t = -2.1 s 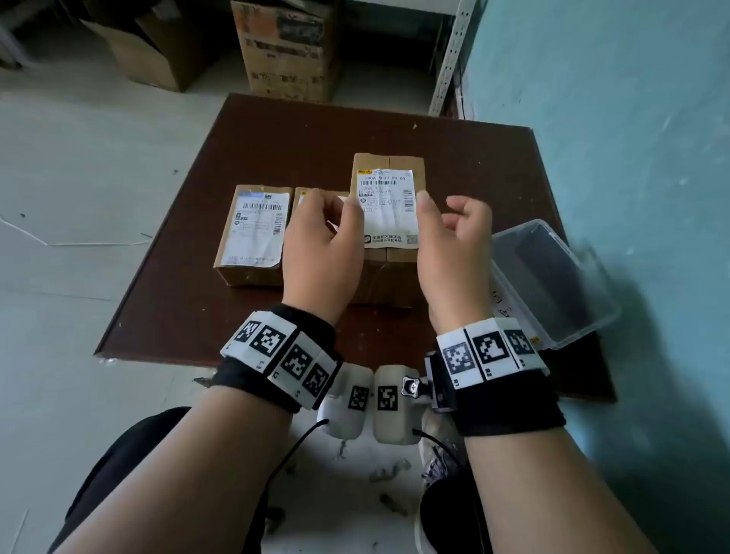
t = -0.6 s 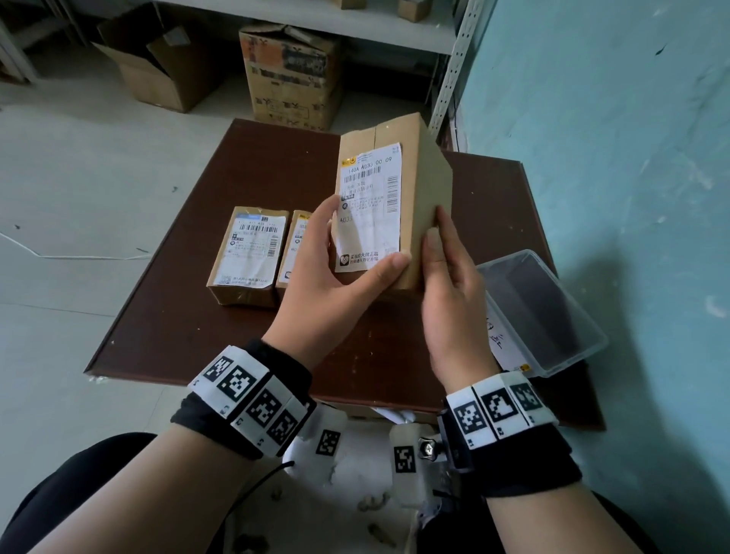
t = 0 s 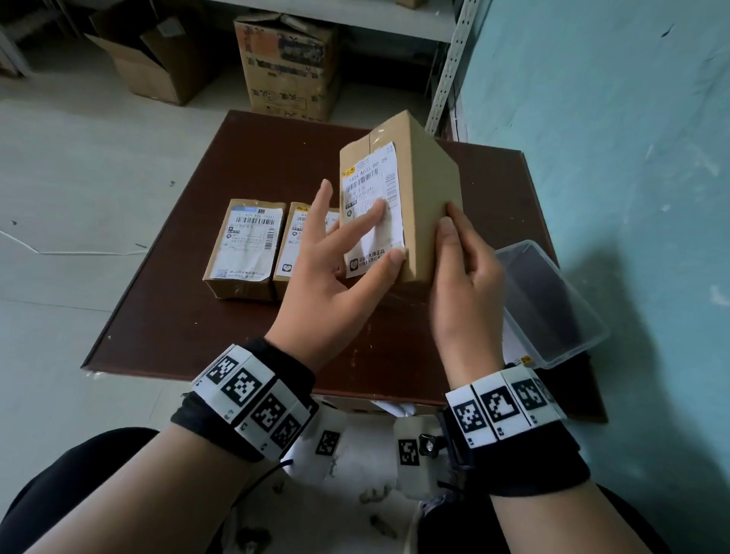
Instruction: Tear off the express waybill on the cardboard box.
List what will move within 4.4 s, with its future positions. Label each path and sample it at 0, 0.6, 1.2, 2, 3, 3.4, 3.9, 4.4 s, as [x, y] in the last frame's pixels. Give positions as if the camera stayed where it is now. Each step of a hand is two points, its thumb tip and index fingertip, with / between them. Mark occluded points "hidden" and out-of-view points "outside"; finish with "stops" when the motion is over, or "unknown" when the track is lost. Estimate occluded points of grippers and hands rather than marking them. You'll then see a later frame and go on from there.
large cardboard box with waybill: [399, 200] [405, 214] [408, 221] [406, 227] stops
left hand: [401, 253]/[387, 206] [397, 258]/[386, 215] [400, 263]/[389, 220] stops
right hand: [449, 220]/[448, 201] [456, 226]/[454, 208] [458, 232]/[457, 212] [455, 237]/[453, 216] stops

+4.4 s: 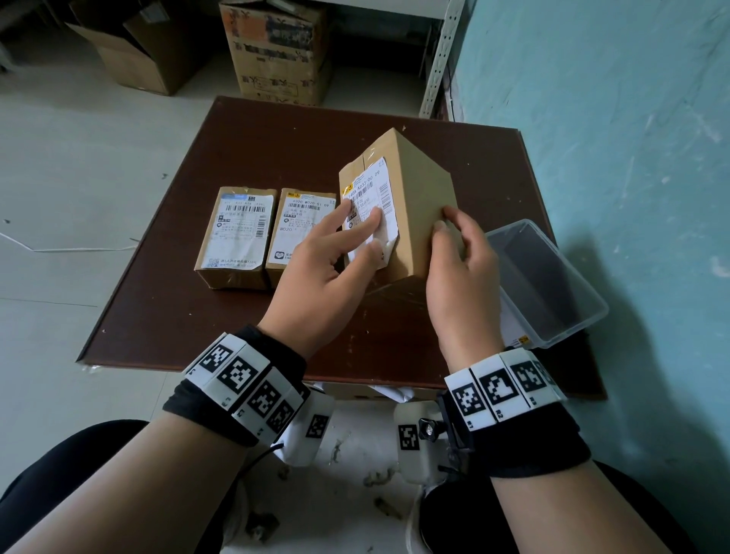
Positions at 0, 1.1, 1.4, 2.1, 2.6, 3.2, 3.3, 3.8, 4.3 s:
large cardboard box with waybill: [397, 209] [394, 234] [394, 226] [400, 226] [400, 225] [399, 226] [399, 229] [390, 237] [401, 238]
left hand: [381, 239]/[380, 207] [383, 258]/[384, 255] [377, 253]/[371, 264] [379, 259]/[376, 270] [380, 259]/[376, 265] [369, 252]/[367, 269] [383, 253]/[378, 268] [383, 259]/[380, 251] [387, 269]/[384, 252]
right hand: [447, 218]/[446, 199] [399, 228]/[423, 229] [393, 247]/[429, 220] [399, 254]/[437, 221] [399, 255]/[436, 221] [401, 253]/[436, 219] [403, 252]/[435, 220] [407, 238]/[420, 222] [423, 240]/[431, 226]

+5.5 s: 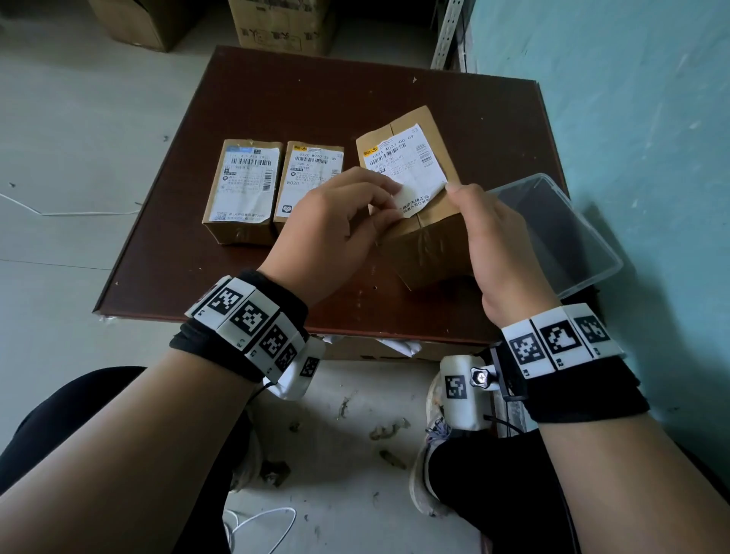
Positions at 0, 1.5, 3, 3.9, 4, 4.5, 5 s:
large cardboard box with waybill: [415, 194] [412, 190] [433, 170] [451, 172] stops
left hand: [389, 211]/[388, 216] [378, 206]/[377, 207] [392, 200]/[381, 211] [390, 214]/[386, 221] [394, 211]/[384, 216] [395, 205]/[392, 207] [406, 196]/[398, 194]
right hand: [455, 182]/[436, 195] [440, 204]/[443, 191] [409, 216]/[496, 171] [420, 186]/[482, 183] [429, 191]/[482, 187] [425, 192]/[485, 177] [427, 184]/[470, 182]

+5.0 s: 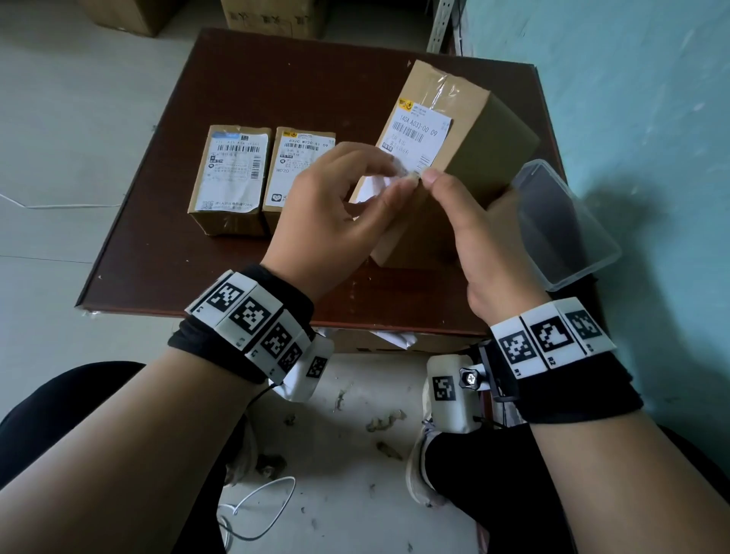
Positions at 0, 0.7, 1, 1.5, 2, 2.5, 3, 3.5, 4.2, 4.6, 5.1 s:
large cardboard box with waybill: [445, 160] [441, 158] [437, 159] [434, 161] [435, 160] [434, 160] [434, 152] [436, 147] [435, 149] stops
left hand: [400, 182]/[392, 180] [387, 179]/[380, 191] [394, 176]/[385, 166] [390, 173]/[391, 166] [392, 185]/[389, 164] [399, 173]/[399, 165] [395, 164]/[393, 147] [391, 162]/[392, 161] [394, 177]/[393, 180] [398, 175]/[400, 162] [388, 167]/[388, 175]
right hand: [421, 169]/[466, 168] [413, 191]/[470, 186] [400, 192]/[462, 181] [392, 196]/[465, 177] [398, 200]/[462, 181] [478, 126]/[465, 154] [438, 146]/[468, 146] [448, 142]/[492, 136] [434, 143]/[495, 140] [435, 154]/[520, 135] [440, 156]/[523, 138]

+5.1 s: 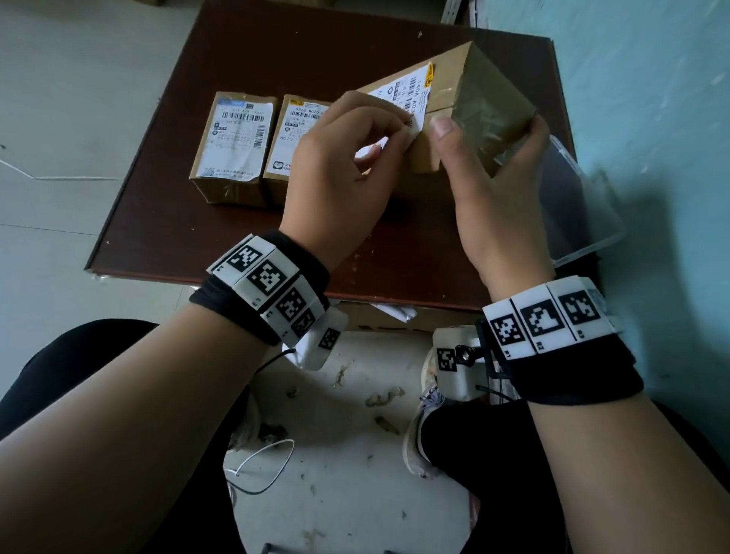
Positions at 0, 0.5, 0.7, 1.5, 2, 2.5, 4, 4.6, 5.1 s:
large cardboard box with waybill: [439, 120] [440, 123] [441, 123] [448, 142] [447, 145] [445, 151] [441, 157] stops
left hand: [392, 132]/[392, 142] [397, 136]/[394, 142] [396, 133]/[393, 141] [406, 157]/[403, 161] [408, 138]/[397, 137] [402, 147]/[398, 154] [396, 153]/[395, 165] [401, 147]/[402, 148] [396, 139]/[392, 154]
right hand: [445, 120]/[532, 107] [442, 125]/[535, 106] [446, 124]/[532, 108] [458, 117]/[528, 129] [445, 121]/[528, 121] [440, 134]/[531, 126] [435, 131]/[538, 129] [431, 135]/[515, 147] [431, 140]/[525, 143]

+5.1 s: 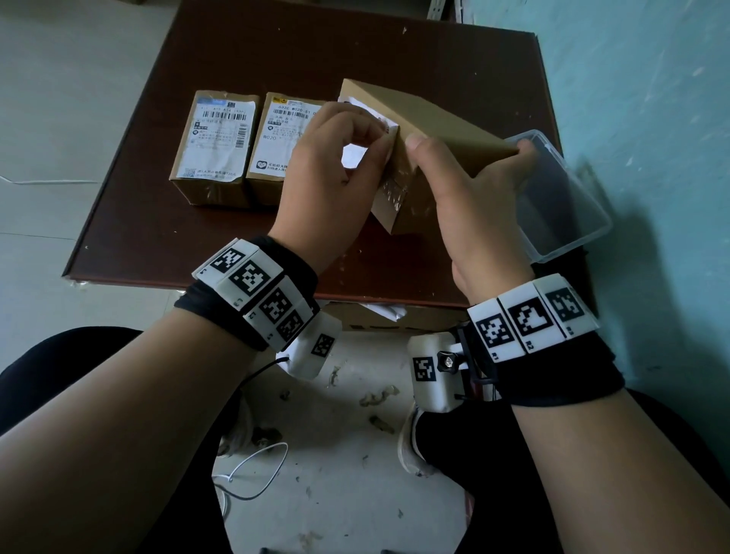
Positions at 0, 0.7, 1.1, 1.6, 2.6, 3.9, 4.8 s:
large cardboard box with waybill: [423, 151] [415, 159] [404, 155] [409, 137] [411, 128] [390, 126] [428, 128]
left hand: [379, 136]/[376, 151] [382, 145]/[379, 161] [378, 161]/[375, 166] [374, 144]/[380, 146] [361, 123]/[361, 131] [347, 116]/[346, 127] [379, 131]/[388, 124]
right hand: [414, 136]/[510, 138] [417, 125]/[452, 138] [389, 152]/[437, 145] [395, 158]/[462, 130] [385, 160]/[463, 120] [365, 193]/[459, 118] [400, 142]/[550, 92]

